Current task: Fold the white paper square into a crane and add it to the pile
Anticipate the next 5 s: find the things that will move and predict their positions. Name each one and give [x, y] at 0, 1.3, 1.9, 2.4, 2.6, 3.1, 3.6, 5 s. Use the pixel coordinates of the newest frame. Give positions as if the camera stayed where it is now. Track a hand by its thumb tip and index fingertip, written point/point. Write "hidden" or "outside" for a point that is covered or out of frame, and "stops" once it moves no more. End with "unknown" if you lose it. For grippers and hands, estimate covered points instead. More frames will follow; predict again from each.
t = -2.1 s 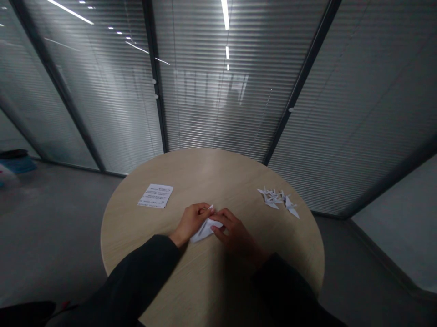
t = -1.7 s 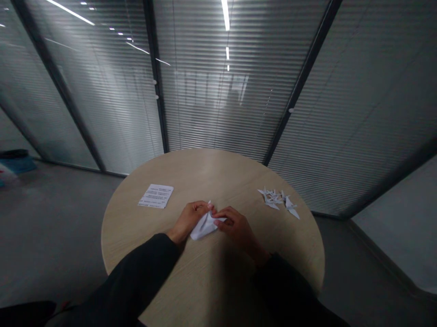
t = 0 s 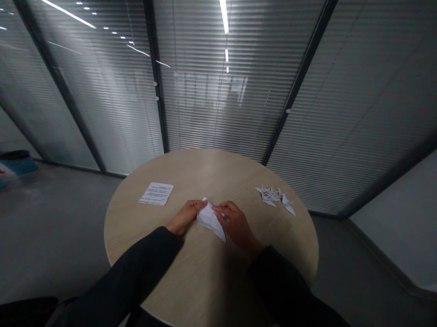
white origami paper: [211, 219] [215, 211] [214, 214] [220, 213] [221, 212] [220, 215] [214, 216] [216, 204]
left hand: [211, 202]/[210, 213] [205, 196]/[212, 198] [210, 198]/[218, 203] [210, 206]/[218, 204] [209, 204]/[217, 205] [215, 207]/[217, 208] [215, 204]/[216, 208] [202, 191]/[206, 186]
right hand: [217, 212]/[211, 209] [219, 210]/[217, 203] [217, 212]/[218, 205] [221, 207]/[228, 204] [221, 207]/[229, 204] [219, 208]/[228, 204] [216, 211]/[219, 206] [224, 208]/[225, 200]

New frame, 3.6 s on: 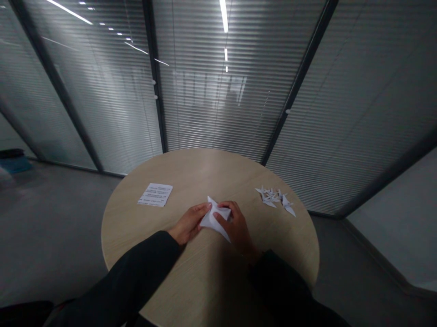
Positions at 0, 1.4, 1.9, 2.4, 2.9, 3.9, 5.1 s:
white origami paper: [214, 218] [216, 205] [218, 203] [217, 206] [212, 201] [216, 203] [216, 205]
left hand: [215, 206]/[216, 210] [202, 193]/[206, 187] [212, 211]/[212, 196] [208, 209]/[212, 199] [205, 199]/[199, 187] [209, 206]/[209, 208] [213, 214]/[215, 199]
right hand: [216, 213]/[219, 207] [224, 210]/[225, 202] [226, 207]/[226, 199] [223, 209]/[222, 200] [222, 211]/[222, 206] [222, 209]/[221, 208] [220, 211]/[227, 207]

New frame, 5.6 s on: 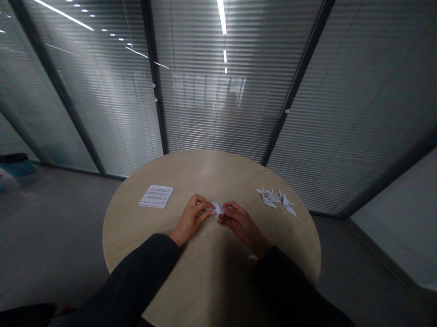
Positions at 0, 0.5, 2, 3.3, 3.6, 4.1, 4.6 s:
right hand: [225, 208]/[225, 210] [221, 211]/[220, 211] [221, 210]/[222, 211] [221, 212]/[218, 215] [219, 215]/[217, 222] stops

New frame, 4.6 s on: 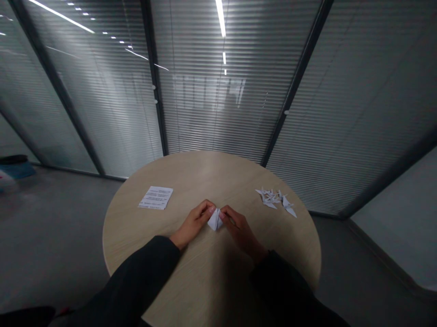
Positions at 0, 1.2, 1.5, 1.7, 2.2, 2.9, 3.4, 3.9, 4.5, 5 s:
left hand: [215, 208]/[214, 214] [223, 222]/[219, 212] [218, 214]/[219, 206] [217, 212]/[220, 206] [216, 214]/[214, 210] [217, 213]/[212, 207] [215, 210]/[213, 207] [216, 211]/[216, 209] [213, 211]/[214, 216] [217, 213]/[214, 217]
right hand: [220, 213]/[220, 221] [220, 210]/[221, 214] [223, 209]/[224, 205] [222, 212]/[221, 202] [223, 210]/[222, 212] [219, 213]/[219, 211] [218, 215]/[218, 209] [219, 213]/[219, 212] [216, 216]/[216, 217] [218, 214]/[218, 218]

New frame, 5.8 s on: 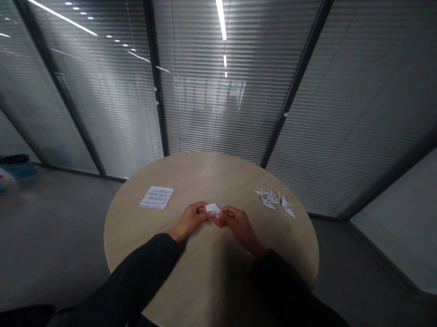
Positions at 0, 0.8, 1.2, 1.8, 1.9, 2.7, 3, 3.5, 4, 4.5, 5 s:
white origami paper: [214, 210] [212, 212] [211, 211] [213, 215] [212, 216] [211, 213] [214, 224] [214, 221] [218, 216] stops
left hand: [217, 214]/[212, 213] [216, 219]/[216, 216] [217, 218]/[217, 216] [217, 211]/[216, 219] [216, 211]/[215, 220] [212, 204]/[210, 212] [217, 213]/[213, 221] [216, 209]/[215, 216] [219, 222]/[222, 208] [219, 224]/[223, 207] [219, 217]/[222, 209]

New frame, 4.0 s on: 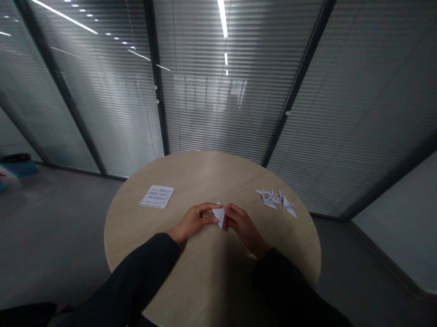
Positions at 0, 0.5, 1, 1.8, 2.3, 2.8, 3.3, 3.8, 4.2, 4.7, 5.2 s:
white origami paper: [219, 216] [220, 215] [219, 215] [210, 217] [211, 220] [216, 218] [217, 220] [214, 216] [216, 215] [217, 214] [219, 219]
left hand: [219, 222]/[223, 208] [220, 224]/[224, 206] [219, 217]/[222, 209] [210, 211]/[214, 211] [215, 212]/[217, 212] [218, 218]/[219, 212] [221, 218]/[218, 208] [218, 214]/[213, 205] [216, 209]/[214, 212] [218, 209]/[215, 212] [225, 221]/[219, 223]
right hand: [225, 207]/[224, 216] [225, 207]/[224, 215] [225, 207]/[224, 215] [215, 218]/[216, 220] [216, 217]/[214, 217] [223, 209]/[221, 212] [221, 210]/[221, 211] [217, 213]/[219, 217] [219, 212]/[221, 216] [221, 211]/[224, 216] [220, 211]/[224, 219]

